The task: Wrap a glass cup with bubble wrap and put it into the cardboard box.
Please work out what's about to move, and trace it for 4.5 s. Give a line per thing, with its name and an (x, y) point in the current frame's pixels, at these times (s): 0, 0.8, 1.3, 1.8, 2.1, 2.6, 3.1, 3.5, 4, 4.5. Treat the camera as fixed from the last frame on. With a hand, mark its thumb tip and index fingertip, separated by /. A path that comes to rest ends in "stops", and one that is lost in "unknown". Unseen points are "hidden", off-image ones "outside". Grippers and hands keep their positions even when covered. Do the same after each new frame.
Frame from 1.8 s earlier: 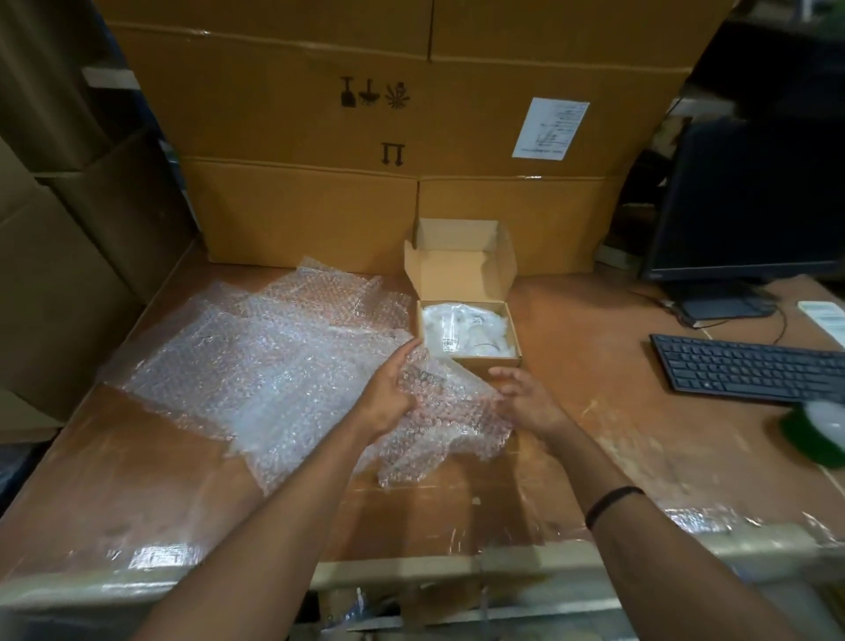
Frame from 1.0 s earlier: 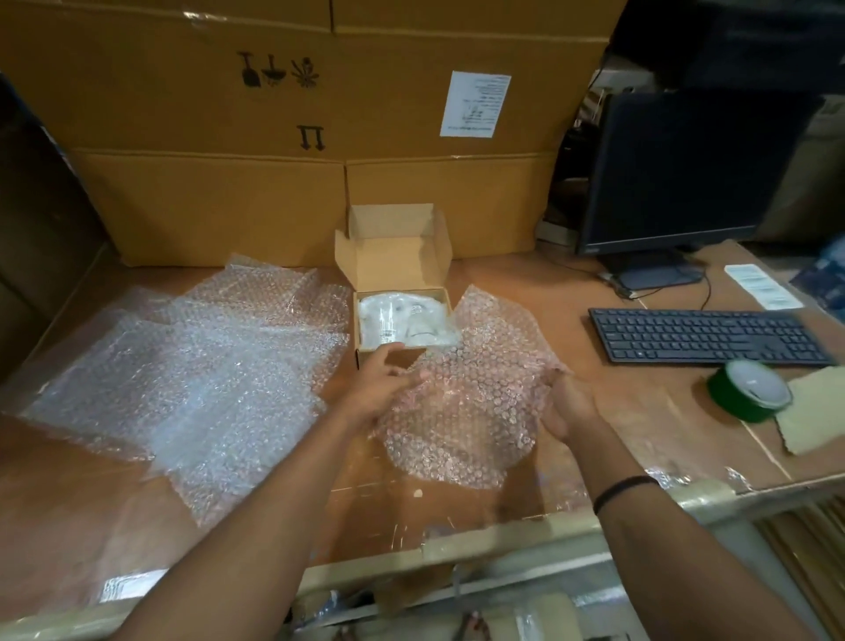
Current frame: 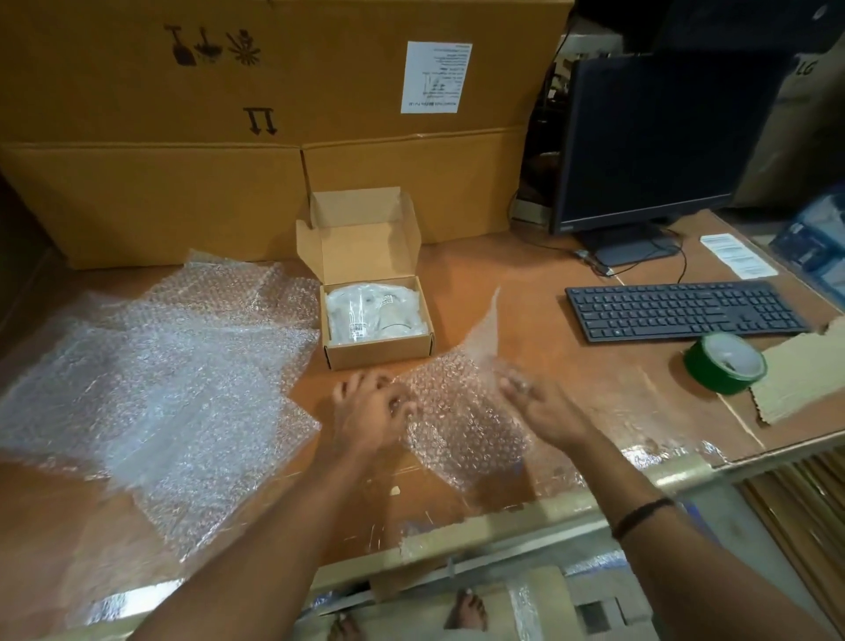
small bubble wrap sheet: (462, 410) (442, 427) (447, 434) (435, 402) (430, 339) (457, 267) (381, 332) (356, 321) (371, 314) (376, 312)
left hand: (419, 401)/(412, 379) (403, 404)/(424, 361) (420, 410)/(418, 396) (393, 383)/(377, 324) (390, 370)/(370, 328) (369, 352)/(353, 315) (343, 358)/(339, 345) (302, 336)/(300, 333) (345, 321)/(338, 288) (323, 309)/(344, 278)
right hand: (499, 373)/(483, 354) (456, 442)/(451, 402) (490, 430)/(506, 402) (476, 385)/(488, 378) (473, 320)/(462, 292) (490, 239)/(484, 207) (362, 290)/(362, 290) (315, 246)/(345, 278) (396, 307)/(402, 279) (418, 304)/(400, 278)

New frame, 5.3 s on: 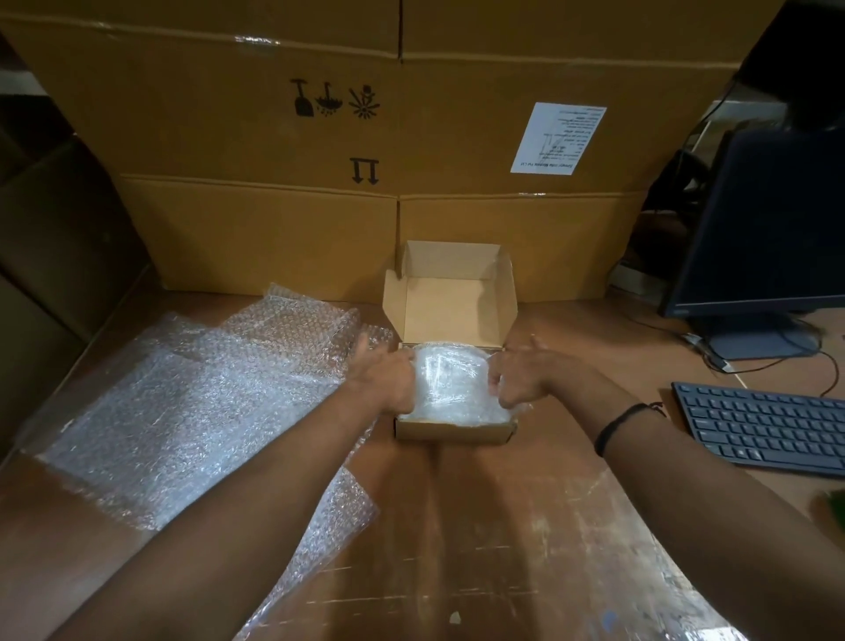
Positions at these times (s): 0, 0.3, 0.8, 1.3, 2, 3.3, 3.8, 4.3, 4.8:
left hand: (406, 395)/(407, 383) (413, 399)/(408, 383) (416, 409)/(406, 379) (422, 406)/(409, 356) (422, 414)/(410, 371) (422, 410)/(411, 405) (415, 407)/(410, 406) (409, 405)/(417, 412) (428, 407)/(433, 341)
right hand: (509, 401)/(497, 396) (493, 398)/(496, 391) (498, 419)/(496, 400) (491, 418)/(491, 345) (488, 415)/(496, 372) (492, 418)/(494, 406) (504, 412)/(495, 415) (498, 408)/(489, 412) (489, 384)/(464, 363)

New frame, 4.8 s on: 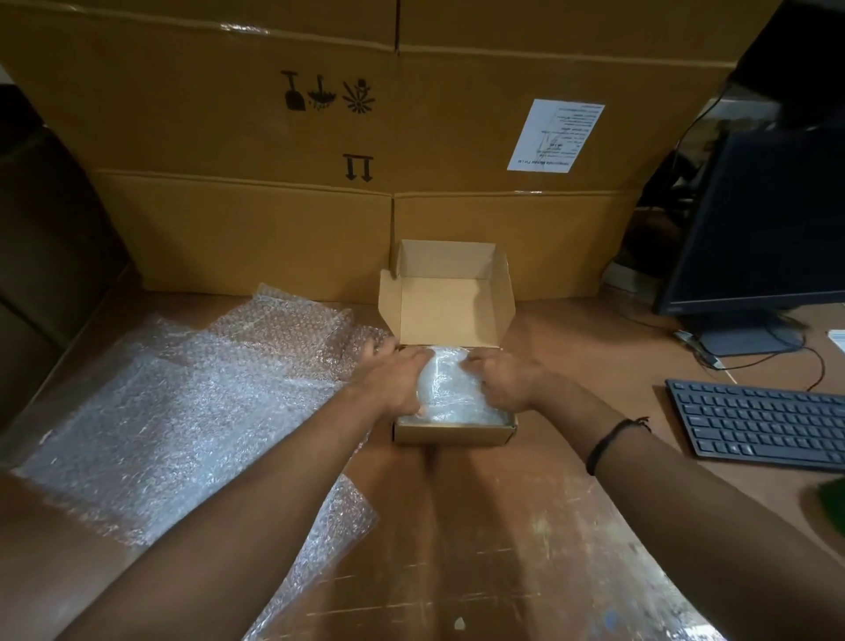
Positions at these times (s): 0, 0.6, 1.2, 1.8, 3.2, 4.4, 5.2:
long bubble wrap sheet: (198, 430) (198, 430) (198, 430) (241, 503) (386, 539) (521, 534) (523, 529)
left hand: (426, 410)/(430, 342) (408, 390)/(406, 375) (340, 427)/(347, 416) (185, 465)/(186, 461) (167, 457)/(159, 467) (413, 542)/(407, 541) (436, 543)/(446, 493)
right hand: (488, 385)/(461, 364) (480, 382)/(465, 360) (445, 428)/(434, 413) (334, 509)/(349, 472) (421, 488)/(434, 463) (628, 463)/(637, 423) (654, 504)/(681, 485)

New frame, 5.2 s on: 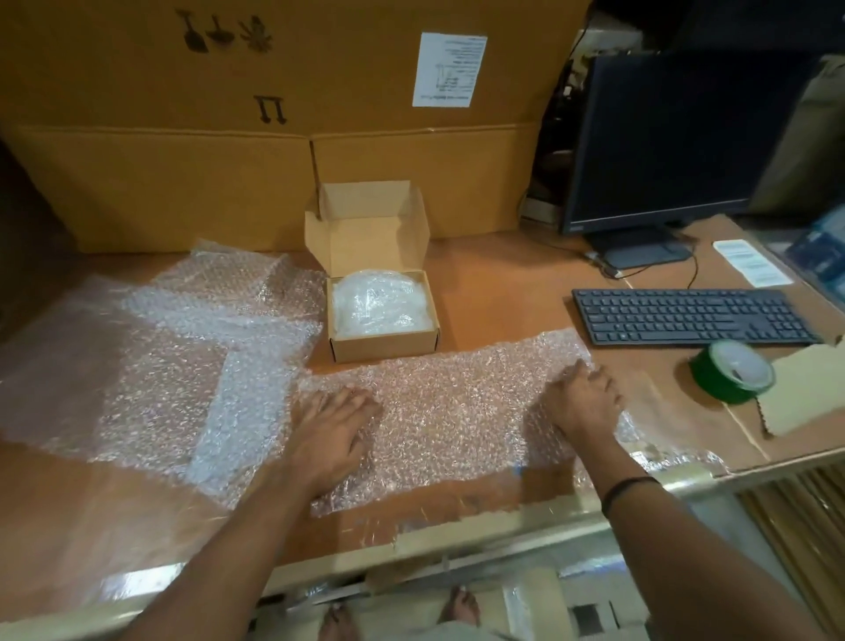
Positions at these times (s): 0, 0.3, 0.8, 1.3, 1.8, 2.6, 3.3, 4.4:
long bubble wrap sheet: (449, 416) (440, 419) (428, 419) (388, 434) (368, 440) (396, 425) (389, 395) (384, 320)
left hand: (370, 429)/(378, 392) (372, 425)/(380, 391) (353, 432)/(356, 411) (329, 382)/(333, 376) (306, 385)/(302, 387) (344, 372)/(341, 333) (362, 314)/(357, 318) (333, 282)/(339, 261)
right hand: (555, 383)/(579, 367) (541, 393)/(568, 376) (538, 388)/(566, 376) (386, 394)/(394, 384) (331, 420)/(355, 389) (458, 393)/(462, 379) (457, 337)/(461, 324) (421, 262)/(414, 266)

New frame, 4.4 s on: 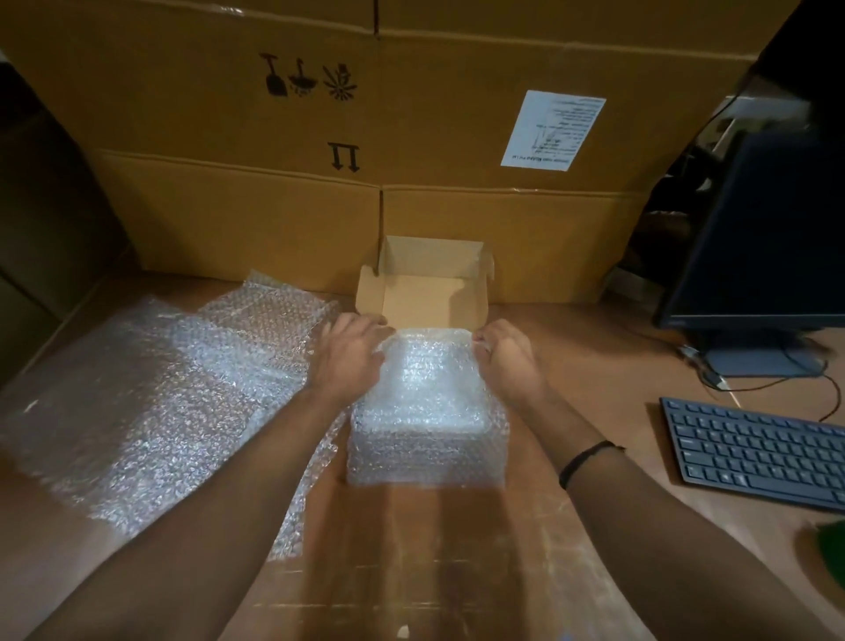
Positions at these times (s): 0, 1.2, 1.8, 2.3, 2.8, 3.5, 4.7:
left hand: (379, 350)/(389, 327) (393, 362)/(415, 348) (384, 377)/(395, 336) (399, 373)/(404, 361) (397, 369)/(420, 333) (399, 366)/(398, 347) (405, 362)/(412, 341)
right hand: (483, 344)/(473, 345) (476, 360)/(459, 359) (474, 373)/(470, 350) (476, 370)/(457, 349) (476, 374)/(454, 348) (484, 358)/(464, 354) (470, 365)/(456, 353)

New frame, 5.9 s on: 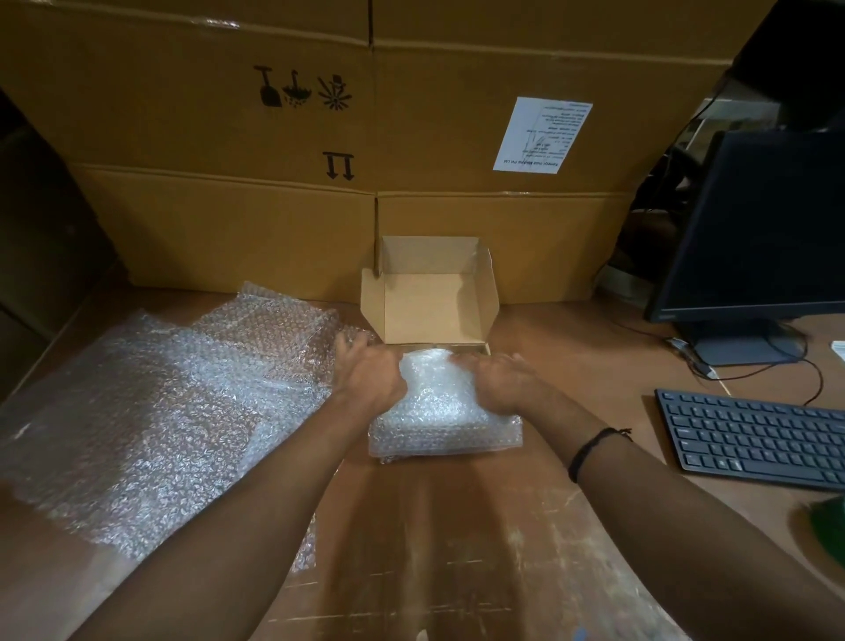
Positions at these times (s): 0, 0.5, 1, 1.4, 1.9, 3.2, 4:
left hand: (389, 374)/(397, 353) (396, 388)/(378, 402) (399, 410)/(387, 408) (402, 416)/(391, 417) (406, 415)/(393, 421) (417, 417)/(395, 417) (423, 440)/(391, 439)
right hand: (487, 381)/(450, 350) (479, 392)/(477, 370) (484, 401)/(480, 380) (492, 411)/(489, 413) (485, 400)/(485, 402) (481, 408)/(502, 408) (484, 409)/(490, 402)

